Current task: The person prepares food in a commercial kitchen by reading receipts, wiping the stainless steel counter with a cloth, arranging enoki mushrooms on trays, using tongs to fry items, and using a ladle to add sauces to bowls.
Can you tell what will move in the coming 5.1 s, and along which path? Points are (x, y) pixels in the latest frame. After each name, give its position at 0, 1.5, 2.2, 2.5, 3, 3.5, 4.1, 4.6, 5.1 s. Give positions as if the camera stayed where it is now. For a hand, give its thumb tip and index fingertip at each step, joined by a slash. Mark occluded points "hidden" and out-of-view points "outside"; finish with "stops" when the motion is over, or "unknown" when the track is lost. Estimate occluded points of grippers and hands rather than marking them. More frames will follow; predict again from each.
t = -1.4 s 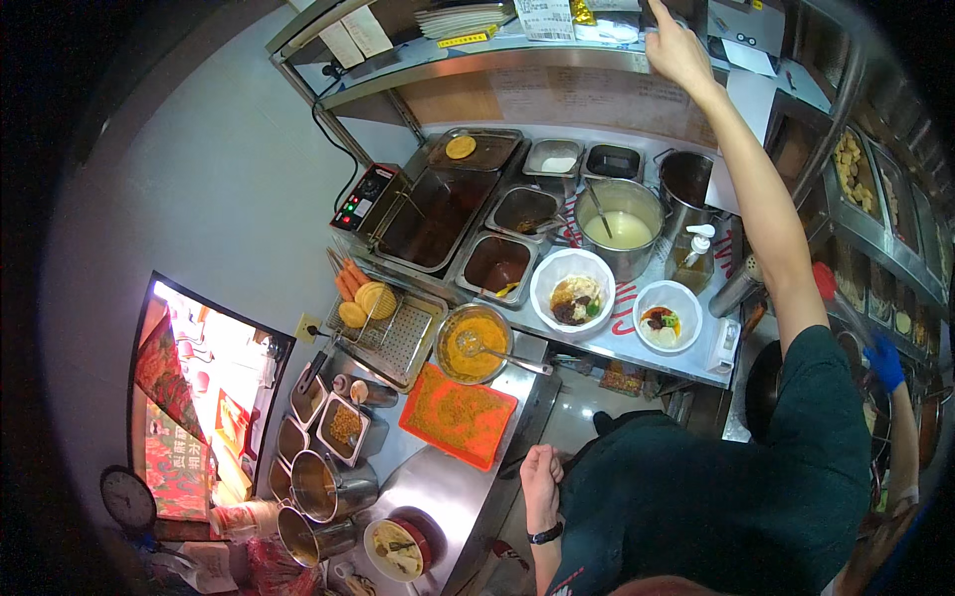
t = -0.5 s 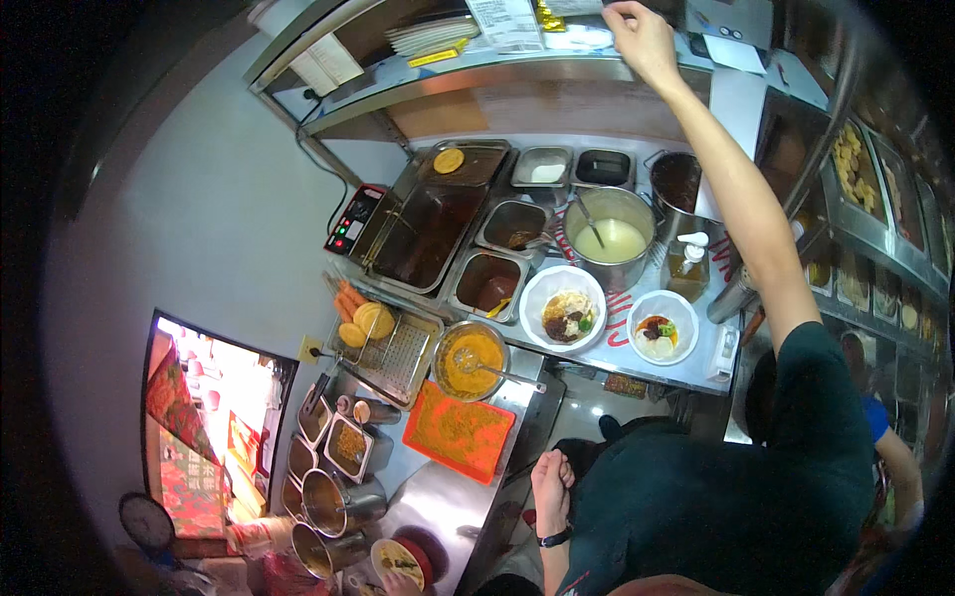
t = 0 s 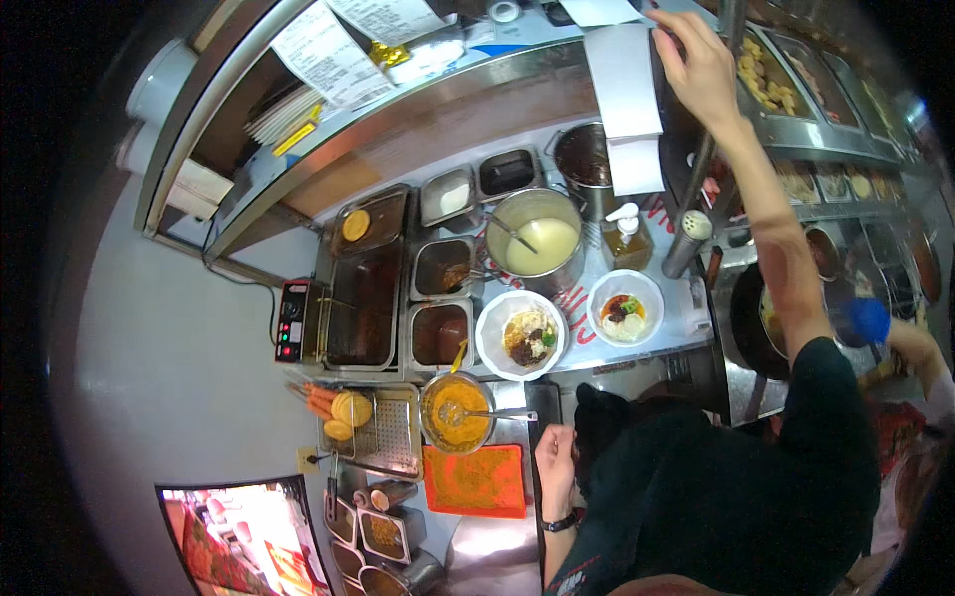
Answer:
long printed order receipt: (636, 165) (541, 172) (483, 176) (362, 182) (301, 236) (293, 282) (313, 274) (373, 258) (253, 165)
long printed order receipt: (622, 82) (600, 55) (565, 48) (520, 135) (451, 243) (424, 283) (371, 290) (435, 282) (513, 285)
left hand: (568, 427)/(575, 437) (516, 193)/(509, 173) (442, 234)/(428, 215) (319, 207)/(290, 183) (243, 247)/(241, 232) (236, 282)/(229, 270) (287, 252)/(278, 243) (335, 239)/(347, 210) (270, 152)/(288, 157)
right hand: (648, 32)/(646, 16) (643, 40)/(617, 15) outside (610, 132)/(612, 132) (525, 241)/(518, 232) (501, 274)/(491, 262) (430, 275)/(420, 273) (441, 277)/(444, 277) (508, 300)/(514, 295)

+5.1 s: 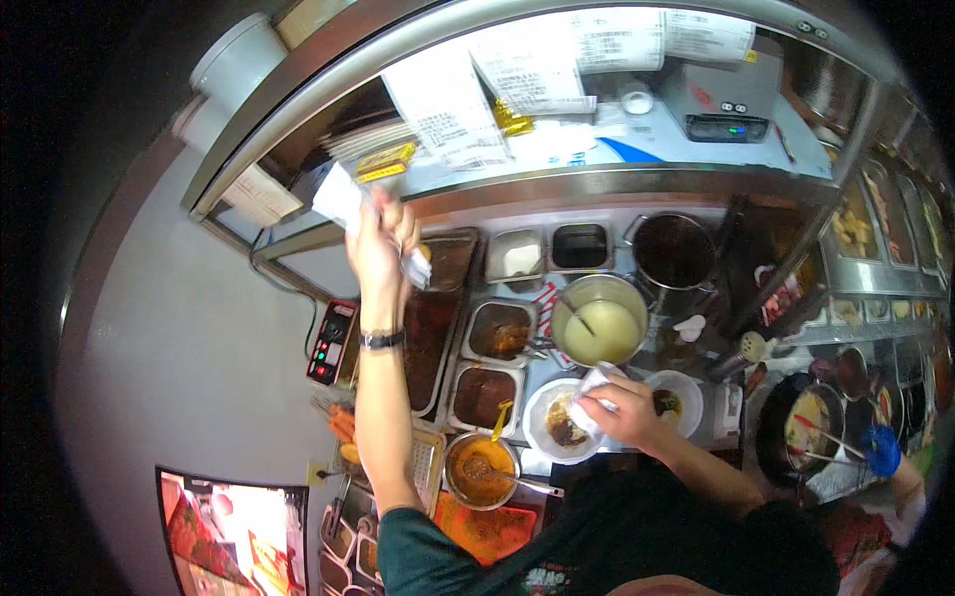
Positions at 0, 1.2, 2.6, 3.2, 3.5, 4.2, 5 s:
long printed order receipt: (349, 206) (386, 126) stops
long printed order receipt: (597, 399) (593, 377) (555, 395) (329, 177) (345, 163) (343, 134) (343, 134)
small torn receipt slip: hidden hidden hidden (619, 449) (607, 419) (643, 324) (524, 334)
left hand: (368, 192)/(388, 203) (517, 388)/(567, 347) (518, 359)/(523, 330) (319, 158)/(326, 148) (334, 144)/(342, 136) (360, 199)/(361, 196) (507, 339)/(503, 330)
right hand: (582, 403)/(589, 399) (616, 389)/(623, 364) (590, 413)/(596, 405) (621, 419)/(627, 414) (627, 426)/(629, 413) (670, 316)/(671, 301) (652, 276)/(659, 246)

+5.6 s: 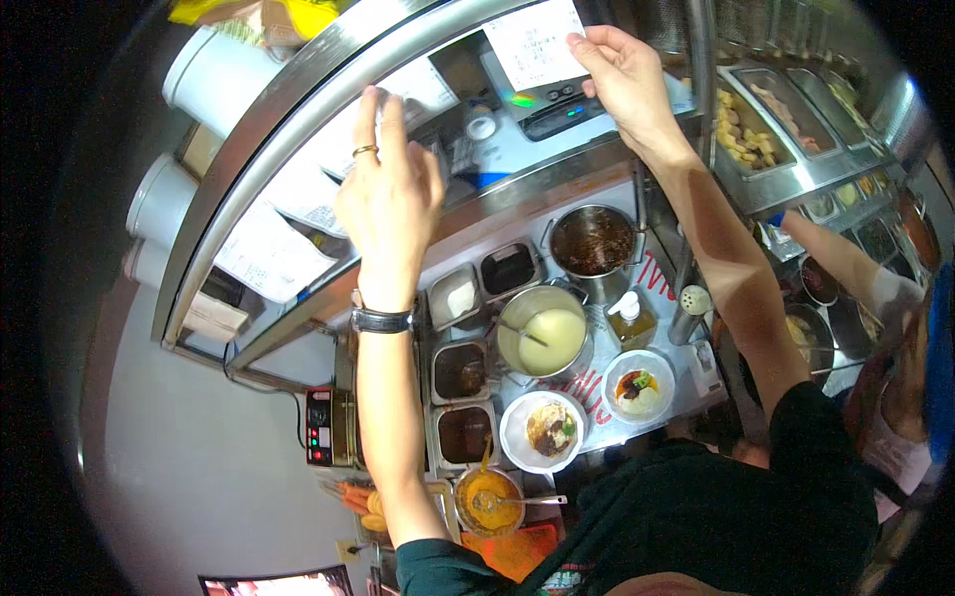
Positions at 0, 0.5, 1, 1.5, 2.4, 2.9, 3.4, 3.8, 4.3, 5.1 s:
long printed order receipt: (273, 250) (273, 250) (273, 250) (273, 250) (273, 250) (273, 250) (273, 250) (273, 250) (278, 244) (332, 168)
long printed order receipt: (252, 265) (252, 265) (252, 265) (252, 265) (252, 265) (252, 265) (252, 265) (252, 265) (259, 243) (274, 201)
medium printed order ticket: (306, 194) (306, 194) (306, 194) (306, 194) (306, 194) (306, 194) (362, 169) (407, 119) (382, 123) (382, 123)
long printed order ticket: (336, 146) (336, 146) (336, 146) (382, 130) (493, 80) (478, 90) stops
short printed order ticket: (421, 86) (574, 24) (552, 30) stops
short printed order ticket: (534, 43) (647, 16) (637, 16) (619, 5) stops
left hand: (413, 155)/(395, 108) (529, 87)/(530, 40) (464, 129)/(457, 100) (379, 162)/(357, 115) (454, 137)/(434, 82) (358, 185)/(357, 178) (341, 181)/(336, 172) (381, 168)/(371, 147) (256, 264)/(243, 235) (319, 197)/(297, 158)
right hand: (572, 42)/(568, 40) (665, 23)/(658, 22) (667, 35)/(649, 33) (661, 181)/(636, 177) (537, 126)/(540, 124) (607, 203)/(614, 178) (633, 330)/(629, 312) (641, 335)/(638, 320) (654, 342)/(650, 335) (642, 363)/(639, 357)

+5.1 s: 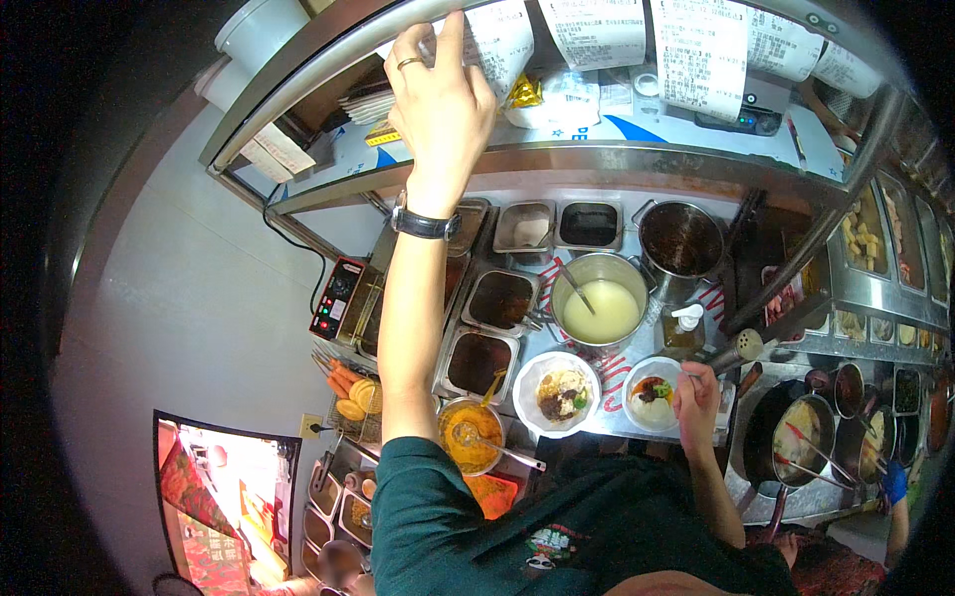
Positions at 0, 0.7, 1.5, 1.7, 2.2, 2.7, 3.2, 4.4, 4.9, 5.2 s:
long printed order receipt: (410, 52) hidden hidden hidden hidden (370, 56) stops
small torn receipt slip: hidden (528, 372) (482, 508) (451, 514) (350, 413) (298, 111) (333, 82) hidden hidden hidden
left hand: (463, 69)/(459, 20) (498, 300)/(516, 320) (480, 513)/(481, 512) (447, 521)/(451, 518) (377, 407)/(371, 398) (351, 86)/(348, 77) (370, 71)/(365, 63) outside outside outside
right hand: (683, 375)/(683, 368) (600, 399)/(603, 360) (483, 498)/(492, 493) (472, 501)/(475, 499) (508, 491)/(512, 490) (615, 454)/(611, 456) (642, 426)/(640, 429) (510, 578)/(513, 578) outside outside

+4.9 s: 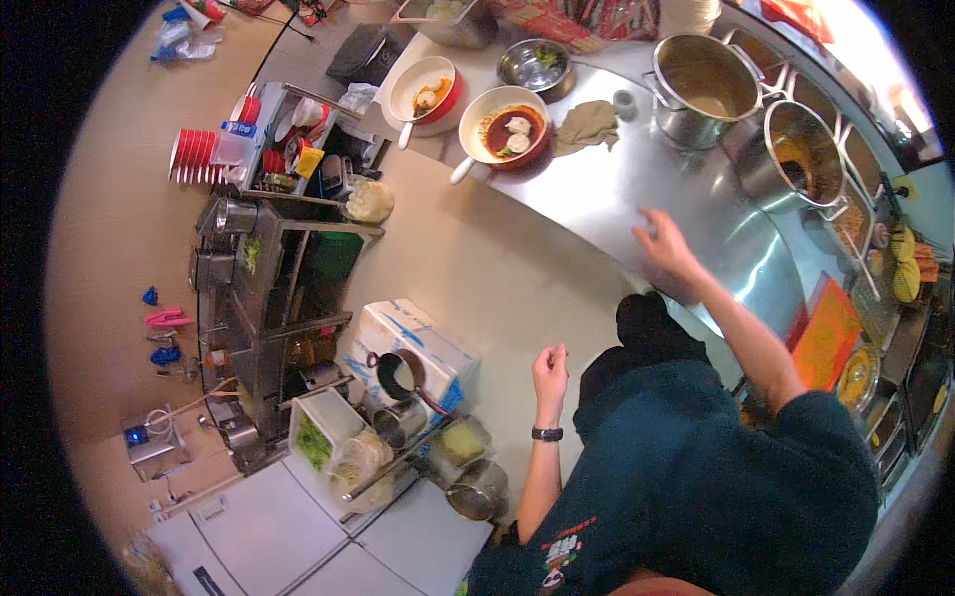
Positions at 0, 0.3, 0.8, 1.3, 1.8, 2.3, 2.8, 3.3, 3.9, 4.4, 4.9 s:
beige wiping cloth: (585, 127) (589, 128) (627, 215) (633, 167) (780, 303) (716, 256) (622, 203) hidden hidden hidden hidden
red and white handled bowl of dumplings in chili sauce: (504, 128) (504, 128) (504, 128) (511, 127) (534, 164) (630, 182) (720, 237) (716, 228) hidden hidden hidden
left hand: (562, 346)/(568, 357) (505, 334)/(512, 345) (453, 208)/(446, 205) (480, 177)/(475, 180) (494, 216)/(494, 211) (567, 224)/(556, 226) (670, 262)/(664, 258) (699, 239)/(696, 228) (841, 547)/(847, 551) outside unknown
right hand: (638, 230)/(642, 211) (581, 137)/(588, 114) (611, 222)/(628, 205) (613, 168)/(636, 159) (763, 302)/(782, 305) (600, 214)/(627, 200) (658, 480)/(650, 476) (746, 588)/(743, 582) unknown

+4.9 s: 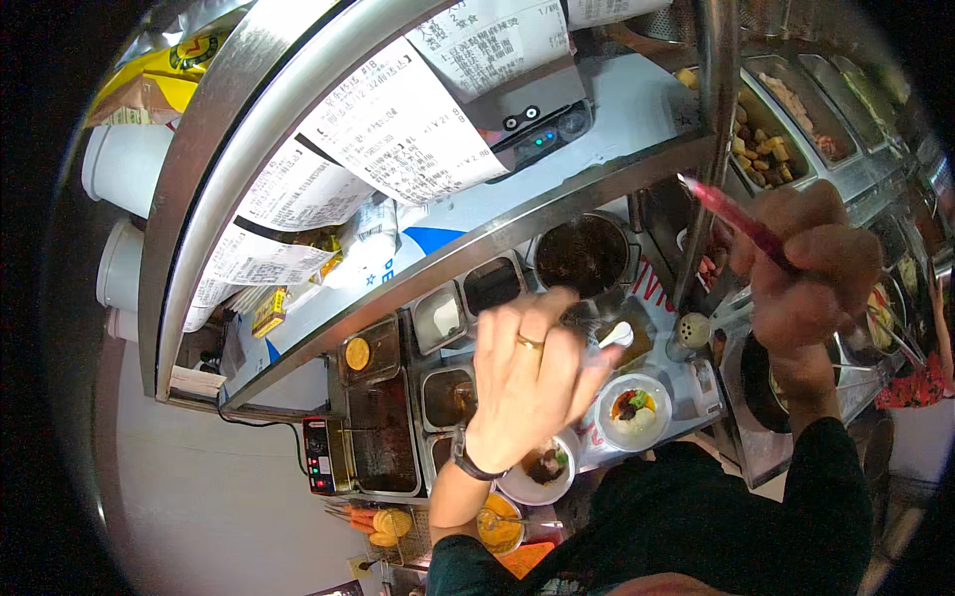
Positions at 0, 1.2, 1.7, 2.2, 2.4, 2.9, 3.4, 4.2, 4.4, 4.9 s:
red pen: (746, 226) (553, 116) (546, 92) (535, 86) (566, 92) (528, 103) (660, 242) (664, 514) (753, 429) (691, 439)
clear pen cap: hidden hidden hidden hidden hidden hidden hidden (469, 251) (595, 328) (607, 390)
left hand: (597, 359)/(561, 351) (324, 90)/(285, 6) (349, 61)/(341, 18) (369, 50)/(358, 2) (363, 57)/(342, 2) (352, 58)/(338, 5) (440, 29)/outside (518, 231)/(484, 255) (614, 325)/(586, 331) (622, 382)/(592, 382)
right hand: (780, 302)/(776, 257) (474, 131)/(490, 119) (475, 111)/(489, 95) (472, 102)/(485, 95) (495, 104)/(513, 103) (462, 121)/(476, 110) (636, 248)/(651, 214) (687, 524)/(698, 539) (759, 464)/(791, 439) (674, 440)/(692, 436)

